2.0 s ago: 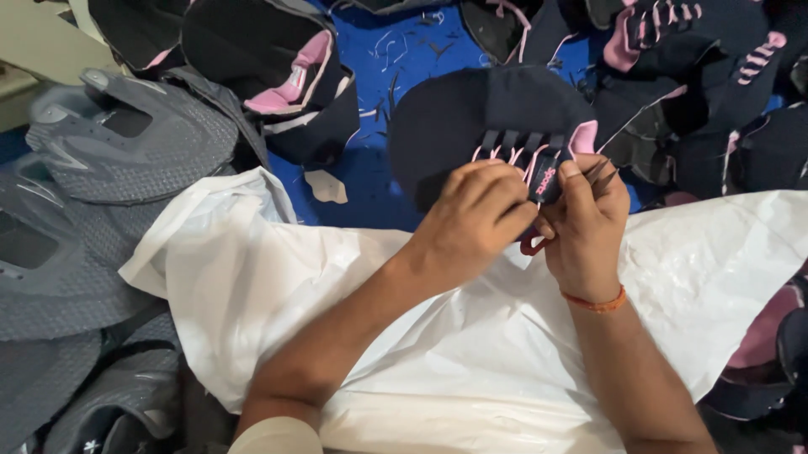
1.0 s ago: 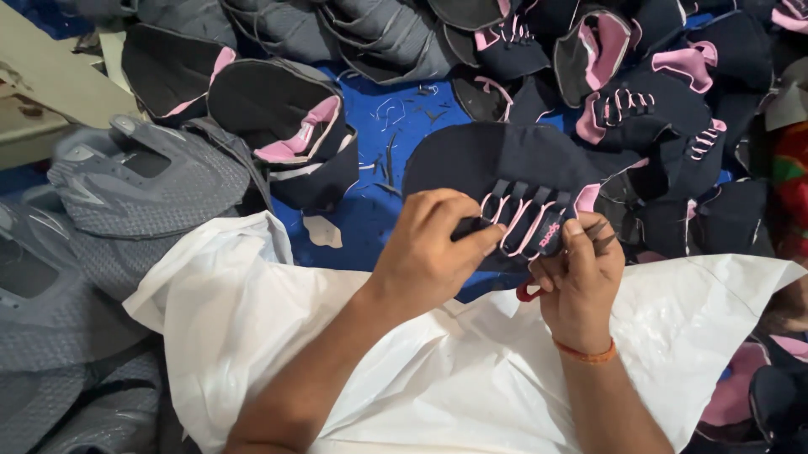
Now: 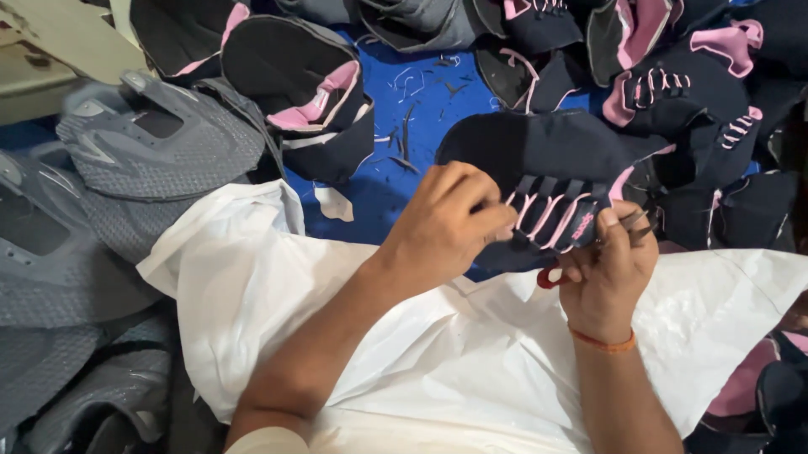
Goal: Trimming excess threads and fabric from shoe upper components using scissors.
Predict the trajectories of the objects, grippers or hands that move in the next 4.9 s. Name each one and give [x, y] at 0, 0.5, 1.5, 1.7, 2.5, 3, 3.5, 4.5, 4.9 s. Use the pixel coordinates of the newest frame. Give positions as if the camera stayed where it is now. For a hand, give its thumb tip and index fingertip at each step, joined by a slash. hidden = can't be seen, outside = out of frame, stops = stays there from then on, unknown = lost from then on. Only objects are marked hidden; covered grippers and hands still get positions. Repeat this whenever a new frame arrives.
navy shoe upper with pink laces: [533, 177] [529, 183] [514, 192] [520, 190] [512, 182] [497, 176] [496, 178] [517, 166] [525, 166]
red-handled thread snips: [600, 245] [601, 247] [592, 242] [583, 244] [565, 247] [557, 249] [556, 244] [581, 240] [589, 240]
left hand: [505, 235]/[508, 221] [500, 213]/[488, 204] [494, 201]/[458, 131] [503, 198]/[492, 152] [500, 214]/[501, 207] [523, 219]/[521, 206] [524, 216]/[526, 203] [521, 237]/[510, 227] [514, 222]/[519, 208]
right hand: [613, 212]/[608, 218] [603, 213]/[599, 218] [561, 217]/[572, 213] [550, 219]/[562, 212] [531, 228]/[552, 218] [544, 221]/[544, 210] [545, 219]/[546, 210] [582, 199]/[578, 193] [592, 200]/[589, 197]

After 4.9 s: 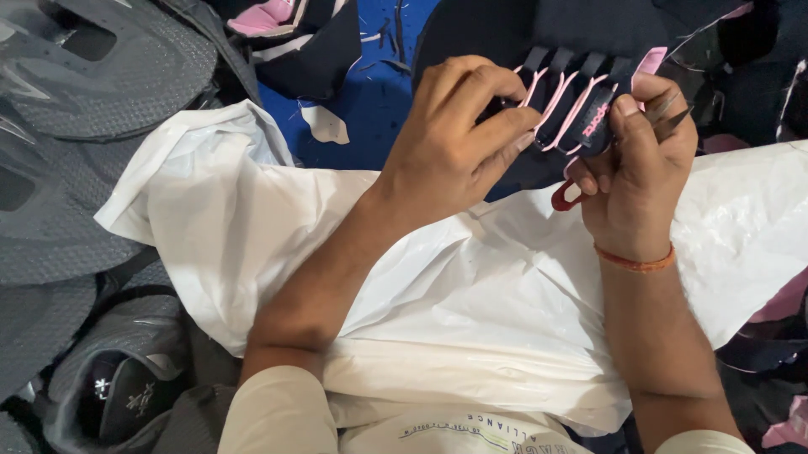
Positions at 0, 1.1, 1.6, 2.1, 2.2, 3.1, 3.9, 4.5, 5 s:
navy shoe upper with pink laces: [543, 61] [566, 65] [594, 49] [571, 88] [571, 92] [556, 103] [554, 94] [541, 131] [553, 203]
red-handled thread snips: [621, 154] [645, 145] [659, 139] [631, 159] [634, 164] hidden hidden hidden hidden
left hand: [527, 138]/[533, 119] [531, 146]/[524, 115] [492, 95]/[480, 52] outside/[576, 438] outside [482, 167]/[486, 108] [485, 165]/[501, 112] [490, 164]/[497, 128] [511, 217]/[544, 178]
right hand: [629, 101]/[625, 98] [655, 100]/[649, 99] [684, 91]/[672, 83] [668, 113]/[639, 120] [657, 120]/[646, 112] [632, 178]/[623, 98] [617, 138]/[619, 110] [563, 193]/[571, 148] [585, 211]/[569, 162]

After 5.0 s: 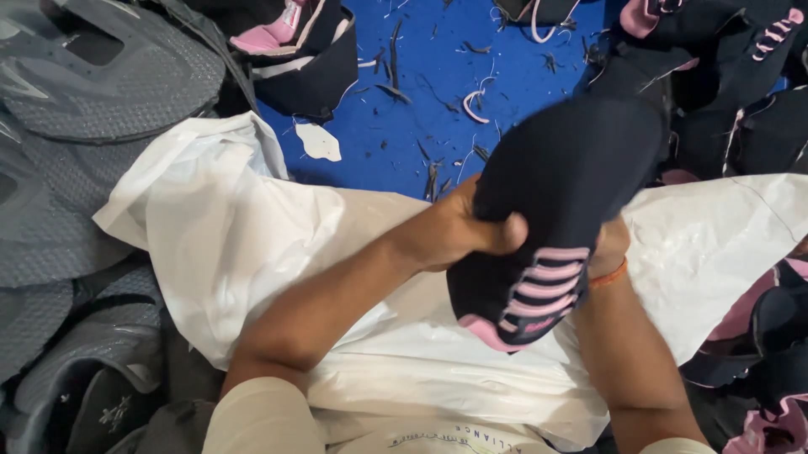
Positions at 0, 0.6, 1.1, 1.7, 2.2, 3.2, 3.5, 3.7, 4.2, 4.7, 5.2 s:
navy shoe upper with pink laces: [555, 214] [552, 144] [559, 144] [614, 96] [558, 52] [564, 61] [577, 63] [580, 67] [589, 72] [581, 70] [562, 73]
red-handled thread snips: hidden hidden hidden hidden [563, 185] [545, 150] [547, 145] [548, 147] [555, 154] [553, 156] [542, 160]
left hand: [523, 225]/[552, 190] [508, 123]/[525, 127] [511, 137]/[529, 126] [508, 134]/[515, 158] [469, 98]/[485, 117] [492, 110]/[482, 117] [500, 120]/[493, 124] [499, 121]/[495, 126] [500, 124]/[501, 139] [489, 113]/[499, 142] [488, 109]/[488, 148]
right hand: [582, 224]/[567, 178] [638, 125]/[602, 117] [648, 134]/[603, 134] [674, 160]/[664, 137] [569, 178]/[563, 156] [527, 155]/[565, 132] [517, 152]/[554, 126] [521, 152]/[556, 127] [516, 165]/[574, 139] [524, 166]/[562, 148] [507, 178]/[556, 148]

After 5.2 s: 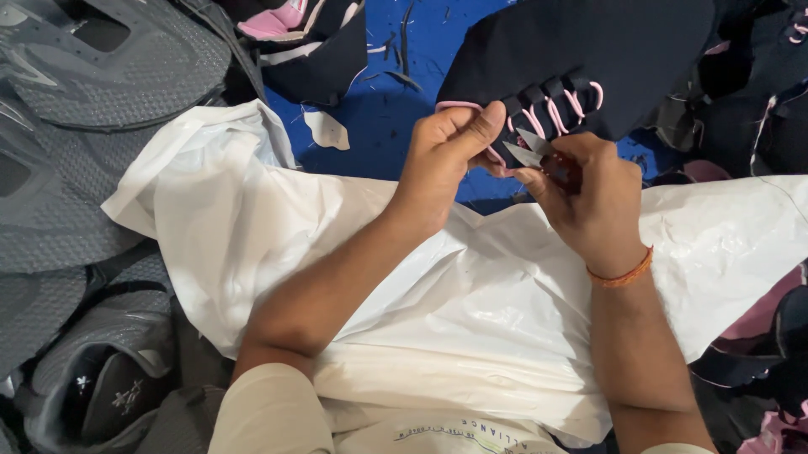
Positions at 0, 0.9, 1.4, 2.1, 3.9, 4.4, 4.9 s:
red-handled thread snips: [549, 159] [556, 150] [542, 154] [649, 143] hidden hidden outside
left hand: [494, 107]/[493, 147] [484, 106]/[493, 140] [487, 107]/[495, 137] [482, 91]/[487, 115] [493, 125]/[484, 115] [455, 120]/[453, 118] [468, 83]/[452, 20]
right hand: [512, 177]/[564, 148] [534, 157]/[565, 146] [515, 172]/[552, 145] [582, 140]/[609, 115] unknown

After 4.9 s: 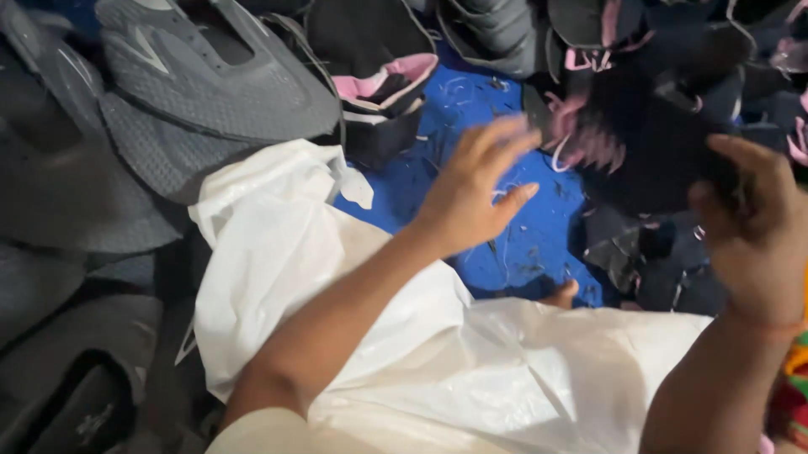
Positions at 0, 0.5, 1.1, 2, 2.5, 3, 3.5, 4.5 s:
red-handled thread snips: [739, 189] [708, 244] [665, 277] [663, 289] [663, 290] [673, 292] [702, 292] [697, 287]
navy shoe upper with pink laces: [650, 139] [580, 242] [588, 245] [590, 252] [590, 251] [598, 251] [652, 238] [652, 235]
left hand: [529, 195]/[533, 150] [567, 222]/[553, 207] [560, 218]/[545, 217] [563, 225]/[545, 222] [561, 228]/[528, 228] [569, 230]/[543, 220] [581, 298]/[598, 280] [581, 298]/[590, 283]
right hand: [695, 188]/[713, 144] [669, 257]/[659, 221] [614, 274]/[622, 234] [602, 296]/[612, 247] [604, 297]/[610, 250] [615, 291]/[624, 247] [664, 283]/[660, 253] [669, 283]/[661, 258]

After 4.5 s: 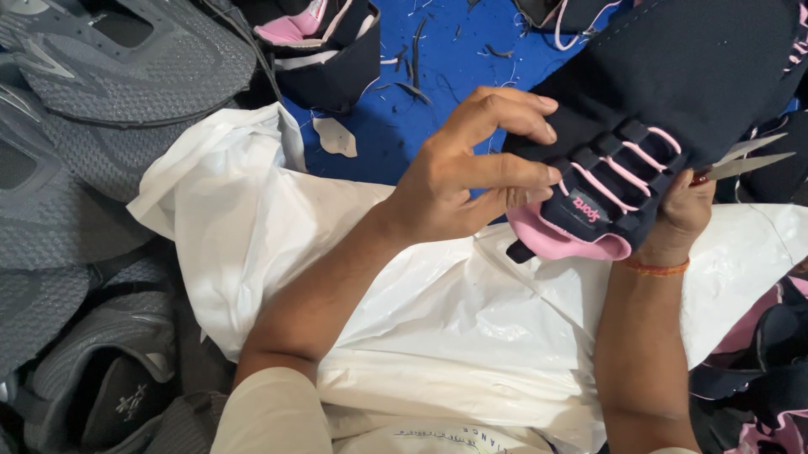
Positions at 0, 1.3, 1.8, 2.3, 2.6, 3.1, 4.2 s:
red-handled thread snips: [720, 169] [681, 157] [573, 169] [560, 172] [559, 173] [549, 177] [676, 161]
navy shoe upper with pink laces: [644, 113] [592, 142] [499, 69] [510, 79] [513, 86] [510, 86] [556, 124]
left hand: [548, 202]/[550, 183] [546, 197]/[564, 151] [517, 114]/[517, 101] [530, 129]/[525, 127] [526, 133]/[519, 125] [521, 133]/[522, 125] [494, 157]/[509, 136]
right hand: [684, 170]/[676, 143] [650, 143]/[653, 122] [585, 170]/[597, 143] [533, 184]/[575, 158] [537, 182]/[573, 163] [527, 190]/[558, 169] [651, 188]/[651, 140]

